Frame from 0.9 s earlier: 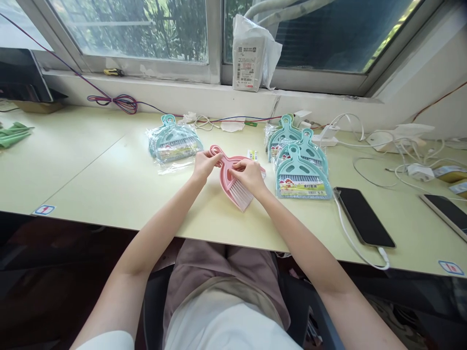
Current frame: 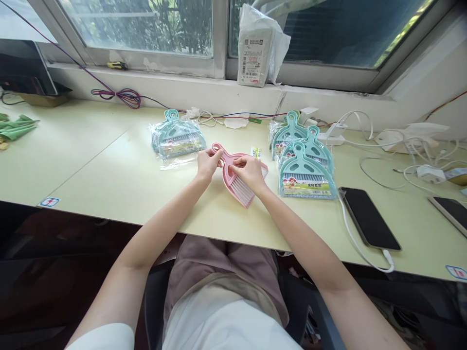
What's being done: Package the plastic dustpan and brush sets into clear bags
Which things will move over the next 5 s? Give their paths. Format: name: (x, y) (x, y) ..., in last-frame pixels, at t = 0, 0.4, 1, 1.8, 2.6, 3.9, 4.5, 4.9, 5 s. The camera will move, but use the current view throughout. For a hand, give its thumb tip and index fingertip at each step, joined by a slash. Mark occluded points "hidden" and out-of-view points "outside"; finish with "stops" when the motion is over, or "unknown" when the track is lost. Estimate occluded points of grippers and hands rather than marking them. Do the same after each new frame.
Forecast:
pink dustpan and brush set: (238, 177) (240, 177) (238, 177) (237, 189) (232, 192) (235, 167) (220, 151) (223, 146) (226, 146)
colorful paper label card: (255, 153) (255, 153) (255, 153) (255, 153) (255, 153) (255, 153) (255, 154) (235, 153) (236, 156)
left hand: (223, 150)/(221, 157) (226, 148)/(222, 156) (226, 149)/(222, 158) (237, 149)/(239, 156) (241, 155)/(240, 161) (231, 156)/(233, 157) (211, 144)/(209, 142) (213, 141)/(211, 139) (214, 141)/(213, 138)
right hand: (231, 167)/(231, 166) (231, 165)/(232, 165) (230, 166)/(230, 167) (236, 161)/(233, 164) (231, 169)/(232, 175) (246, 166)/(244, 158) (254, 154)/(251, 145) (230, 162)/(239, 142) (227, 166)/(236, 145)

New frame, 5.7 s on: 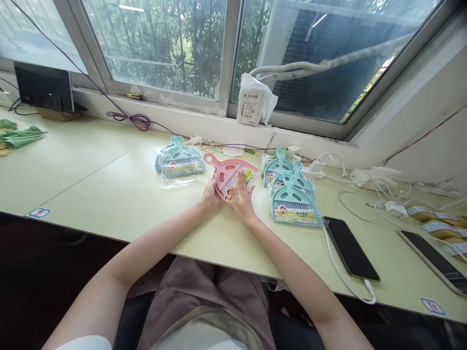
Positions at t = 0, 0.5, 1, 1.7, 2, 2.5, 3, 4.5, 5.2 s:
pink dustpan and brush set: (231, 177) (230, 173) (232, 170) (233, 170) (234, 171) (234, 175) (233, 177) (234, 178) (239, 171)
colorful paper label card: (241, 187) (241, 180) (242, 179) (243, 179) (244, 180) (244, 182) (242, 182) (242, 183) (247, 178)
clear plastic bag: (180, 172) (180, 172) (180, 172) (180, 172) (180, 172) (180, 172) (181, 171) (209, 160) (229, 157)
left hand: (220, 171)/(223, 167) (215, 169)/(217, 162) (222, 171)/(224, 163) (233, 184)/(229, 162) (233, 185)/(229, 164) (222, 171)/(219, 164) (199, 172)/(196, 163) (210, 174)/(217, 162) (207, 163)/(188, 154)
right hand: (233, 186)/(239, 168) (239, 186)/(258, 166) (236, 185)/(243, 177) (243, 179)/(244, 175) (242, 181)/(244, 177) (241, 183)/(244, 180) (241, 185)/(244, 180) (242, 185)/(243, 180) (246, 182)/(248, 177)

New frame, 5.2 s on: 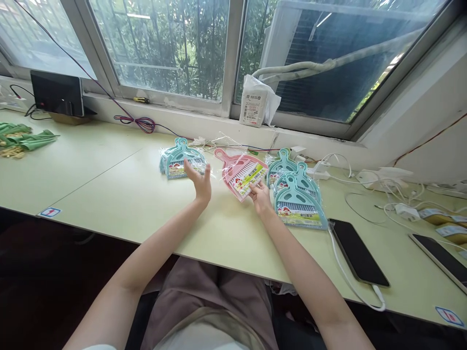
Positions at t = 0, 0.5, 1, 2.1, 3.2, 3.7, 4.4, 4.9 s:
clear plastic bag: (232, 158) (237, 163) (240, 163) (245, 172) (246, 173) (248, 170) stops
left hand: (210, 164)/(191, 155) (231, 176)/(232, 171) (234, 181)/(235, 175) (247, 196)/(253, 192) (243, 187)/(242, 184) stops

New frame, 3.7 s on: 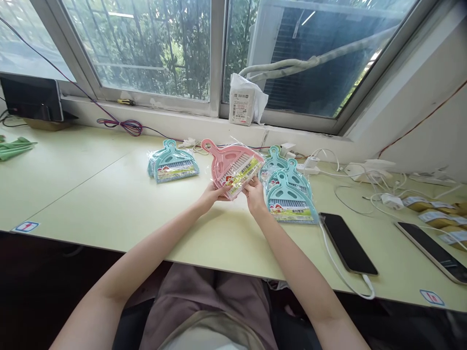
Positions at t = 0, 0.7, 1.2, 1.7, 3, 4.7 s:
pink dustpan and brush set: (233, 167) (234, 167) (234, 168) (234, 168) (211, 174) (220, 182)
colorful paper label card: (242, 175) (242, 176) (242, 176) (242, 176) (215, 183) (222, 193)
clear plastic bag: (236, 170) (236, 169) (236, 169) (236, 169) (212, 177) (221, 186)
left hand: (233, 187)/(233, 183) (233, 186)/(233, 182) (232, 186)/(233, 181) (233, 187)/(233, 183) (201, 186)/(204, 184) (209, 194)/(212, 193)
right hand: (241, 182)/(245, 175) (242, 180)/(245, 175) (242, 180)/(245, 175) (242, 181)/(245, 175) (234, 184)/(232, 183) (236, 187)/(236, 183)

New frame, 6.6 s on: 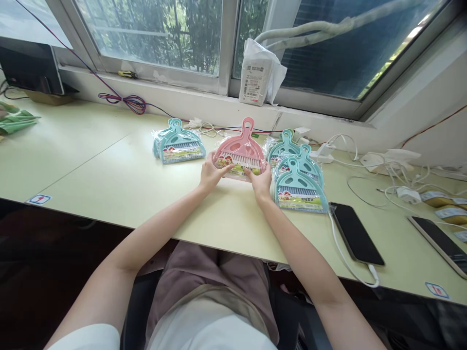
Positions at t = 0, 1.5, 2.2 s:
left hand: (234, 165)/(223, 154) (221, 158)/(219, 156) unknown
right hand: (244, 168)/(258, 158) (254, 164)/(253, 158) (238, 167)/(229, 170)

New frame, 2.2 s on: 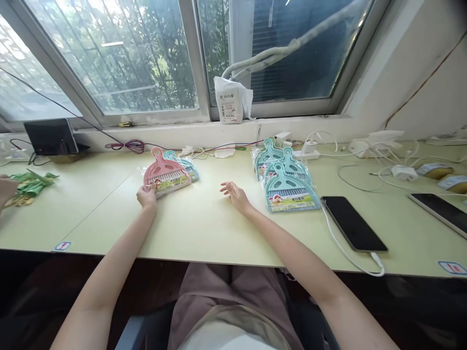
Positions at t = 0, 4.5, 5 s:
right hand: (227, 183)/(221, 187) (221, 199)/(216, 202) (222, 200)/(217, 203)

